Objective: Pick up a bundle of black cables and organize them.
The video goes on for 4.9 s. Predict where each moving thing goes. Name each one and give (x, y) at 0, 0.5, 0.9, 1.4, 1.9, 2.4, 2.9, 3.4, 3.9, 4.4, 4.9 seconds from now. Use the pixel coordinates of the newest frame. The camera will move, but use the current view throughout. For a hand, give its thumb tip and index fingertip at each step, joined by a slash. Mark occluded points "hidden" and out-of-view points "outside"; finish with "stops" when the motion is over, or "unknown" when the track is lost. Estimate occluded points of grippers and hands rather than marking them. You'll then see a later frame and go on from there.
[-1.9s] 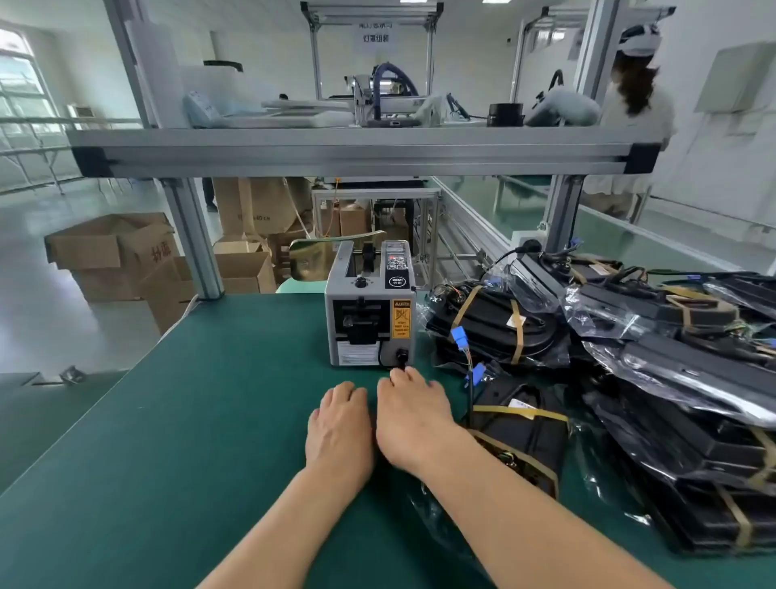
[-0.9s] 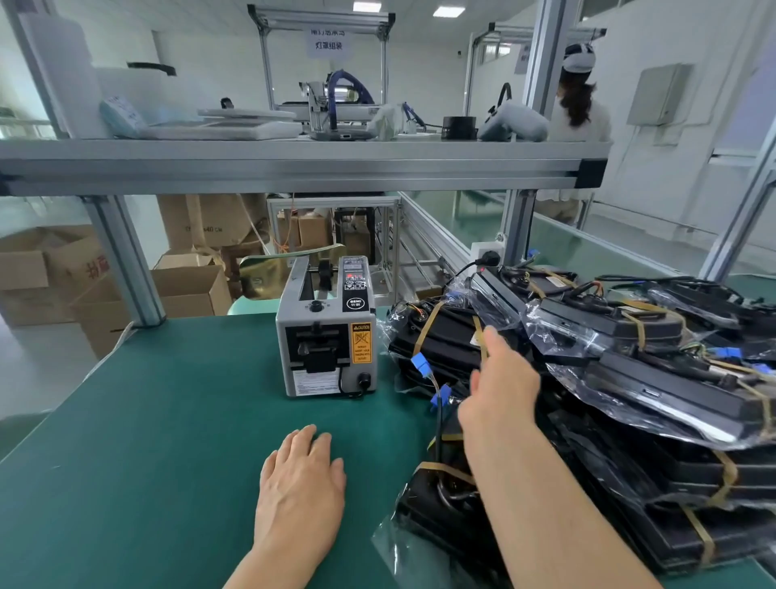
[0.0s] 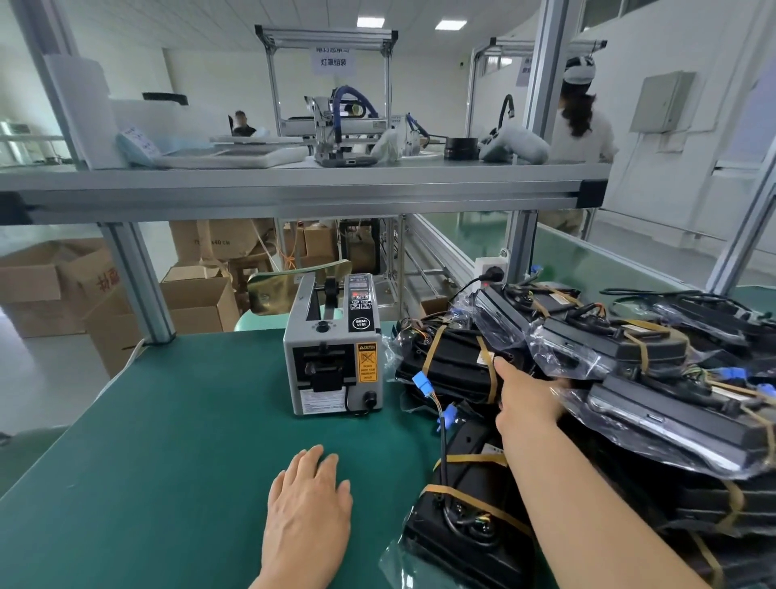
black lamp unit with banded cables and blue connectors: (458, 363) (458, 365) (423, 381) (332, 456) (340, 466) (343, 470) (376, 474) (377, 472) (375, 473) (364, 443) (363, 454)
left hand: (343, 464)/(331, 431) (345, 463)/(332, 431) (296, 446)/(301, 427) (319, 418)/(300, 383) (296, 443)/(305, 408) (288, 409)/(291, 410) (292, 366)/(309, 377) (320, 369)/(322, 373) (325, 363)/(317, 367) (286, 429)/(292, 431) (349, 400)/(345, 423)
right hand: (495, 350)/(507, 377) (504, 376)/(525, 372) (480, 391)/(520, 375) (352, 443)/(368, 418) (334, 481)/(369, 350) (337, 495)/(327, 422) (365, 529)/(356, 438) (358, 536)/(360, 441) (356, 529)/(362, 437) (351, 461)/(360, 412) (402, 374)/(347, 408)

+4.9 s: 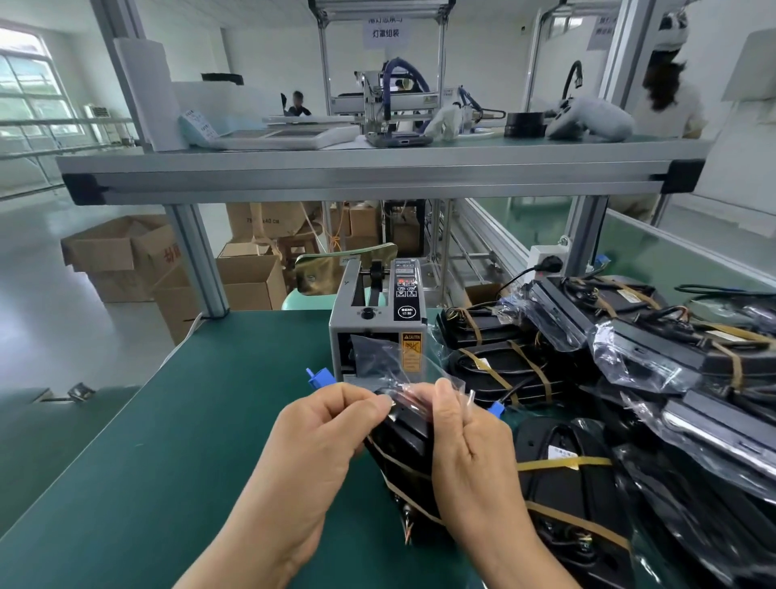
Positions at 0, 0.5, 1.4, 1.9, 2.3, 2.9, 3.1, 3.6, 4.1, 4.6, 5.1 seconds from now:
black lamp unit with banded cables and blue connectors: (409, 455) (412, 454) (418, 454) (416, 453) (410, 453) (412, 440) (418, 450) (384, 476) (422, 491) (422, 465) (430, 459)
left hand: (396, 400)/(390, 421) (402, 401)/(400, 416) (397, 410)/(396, 407) (399, 410)/(396, 406) (386, 405)/(383, 399) (394, 455)/(377, 399) (350, 470)/(331, 427) (375, 510)/(370, 423) (413, 531)/(418, 439) (354, 369)/(359, 370) (371, 354)/(367, 358)
right hand: (452, 374)/(392, 402) (453, 385)/(395, 398) (449, 385)/(410, 432) (448, 390)/(406, 425) (446, 391)/(403, 429) (376, 447)/(390, 391) (393, 460)/(401, 405) (442, 493)/(437, 420) (441, 456)/(420, 449) (463, 454)/(438, 443) (476, 457)/(447, 454)

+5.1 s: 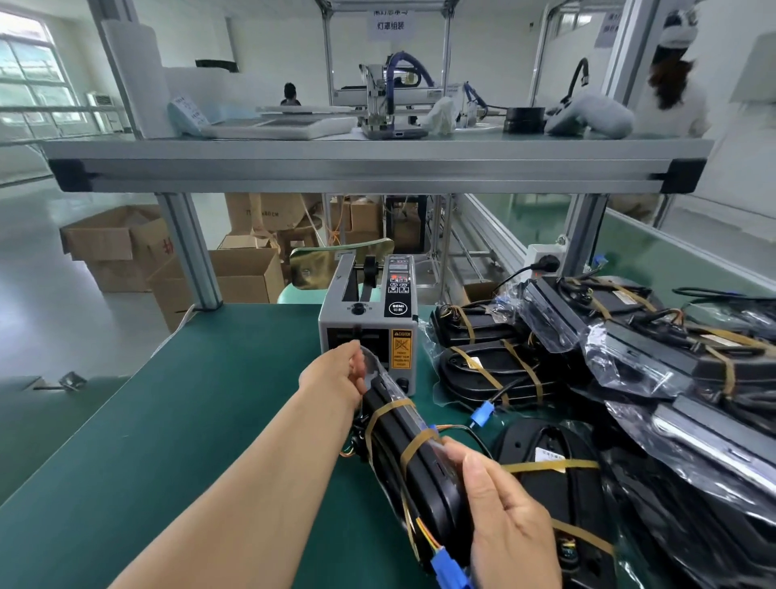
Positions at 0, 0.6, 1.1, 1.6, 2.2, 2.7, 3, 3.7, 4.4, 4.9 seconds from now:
left hand: (360, 350)/(356, 354) (437, 473)/(422, 485) (421, 468)/(420, 479) (424, 467)/(421, 481) (427, 464)/(405, 442) (438, 481)/(406, 449) (438, 477)/(400, 442) (437, 490)/(391, 450) (356, 349)/(357, 360) (358, 345)/(350, 348)
right hand: (460, 458)/(429, 454) (445, 461)/(418, 453) (444, 456)/(417, 445) (443, 457)/(418, 446) (442, 457)/(419, 445) (449, 458)/(422, 449) (425, 434)/(425, 406) (380, 374)/(392, 392) (406, 360)/(413, 390) (404, 360)/(410, 389)

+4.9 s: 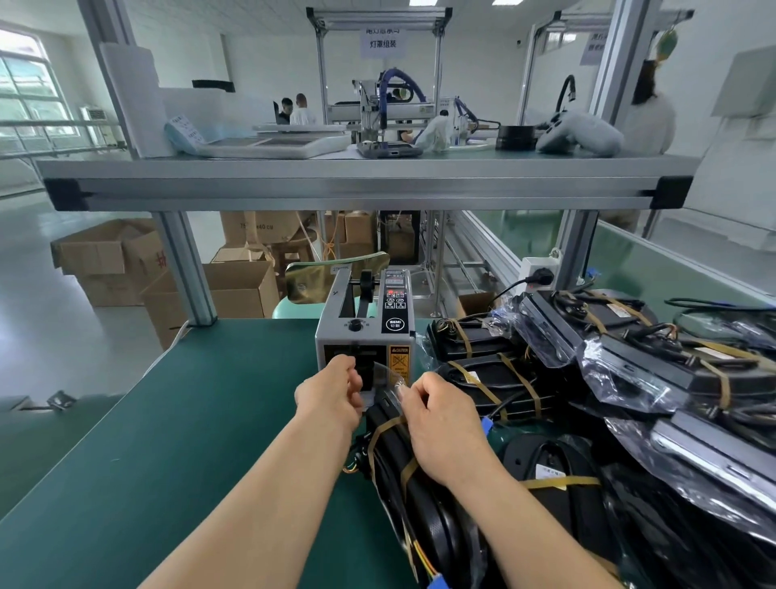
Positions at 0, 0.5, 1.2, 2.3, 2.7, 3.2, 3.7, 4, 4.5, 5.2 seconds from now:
black lamp unit with banded cables and blue connectors: (418, 486) (416, 488) (413, 489) (413, 489) (413, 491) (421, 498) (430, 461) (443, 464) stops
left hand: (356, 362)/(347, 365) (371, 388)/(363, 408) (381, 402)/(377, 412) (382, 386)/(374, 405) (373, 389)/(369, 411) (358, 394)/(370, 409) (347, 372)/(351, 381) (357, 360)/(355, 368) (360, 361)/(357, 370) (358, 375)/(354, 380)
right hand: (402, 377)/(409, 407) (402, 379)/(406, 409) (397, 379)/(402, 406) (398, 378)/(404, 406) (347, 414)/(392, 397) (364, 397)/(403, 434) (436, 415)/(425, 387) (459, 422)/(453, 388) (463, 427)/(453, 392) (464, 435)/(453, 391)

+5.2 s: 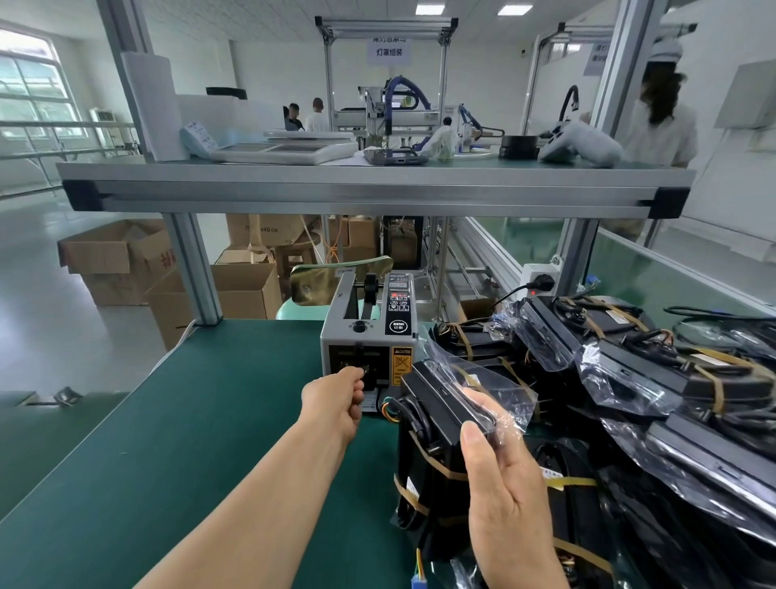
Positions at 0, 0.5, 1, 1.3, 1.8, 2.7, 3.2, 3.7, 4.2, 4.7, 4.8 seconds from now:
left hand: (361, 375)/(357, 380) (396, 381)/(399, 395) (432, 402)/(421, 422) (426, 401)/(410, 422) (416, 404)/(416, 415) (401, 396)/(410, 400) (397, 395)/(411, 403) (403, 414)/(415, 429) (399, 400)/(410, 415) (404, 412)/(420, 425) (404, 414)/(421, 427)
right hand: (465, 431)/(455, 388) (464, 446)/(450, 402) (459, 462)/(443, 406) (452, 466)/(434, 411) (446, 466)/(430, 409) stops

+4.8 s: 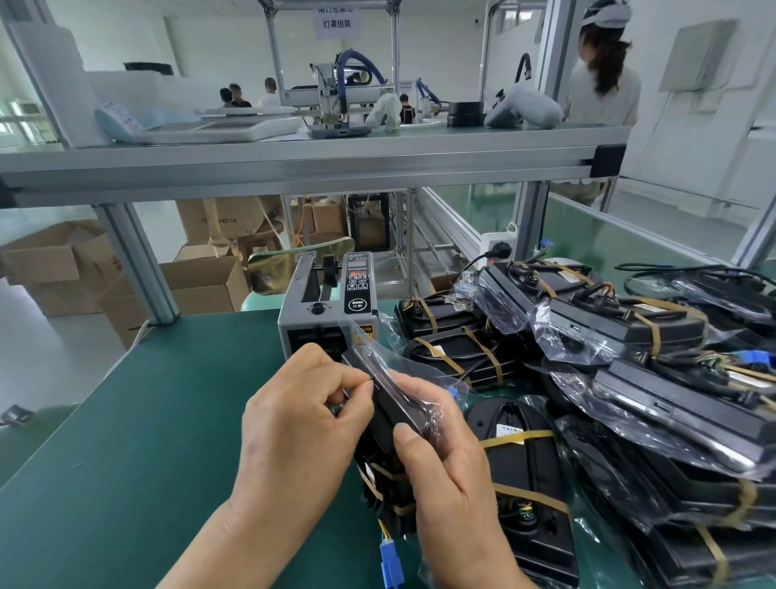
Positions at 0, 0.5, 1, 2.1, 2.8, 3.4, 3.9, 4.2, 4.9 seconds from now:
black lamp unit with banded cables and blue connectors: (387, 437) (387, 437) (394, 433) (402, 434) (377, 429) (359, 425) (369, 463) (369, 465) (377, 443)
left hand: (360, 388)/(375, 399) (366, 386)/(379, 401) (400, 431)/(399, 408) (398, 411)/(382, 394) unknown
right hand: (399, 436)/(383, 382) (401, 435)/(384, 382) (403, 432)/(387, 383) (415, 437)/(398, 384) unknown

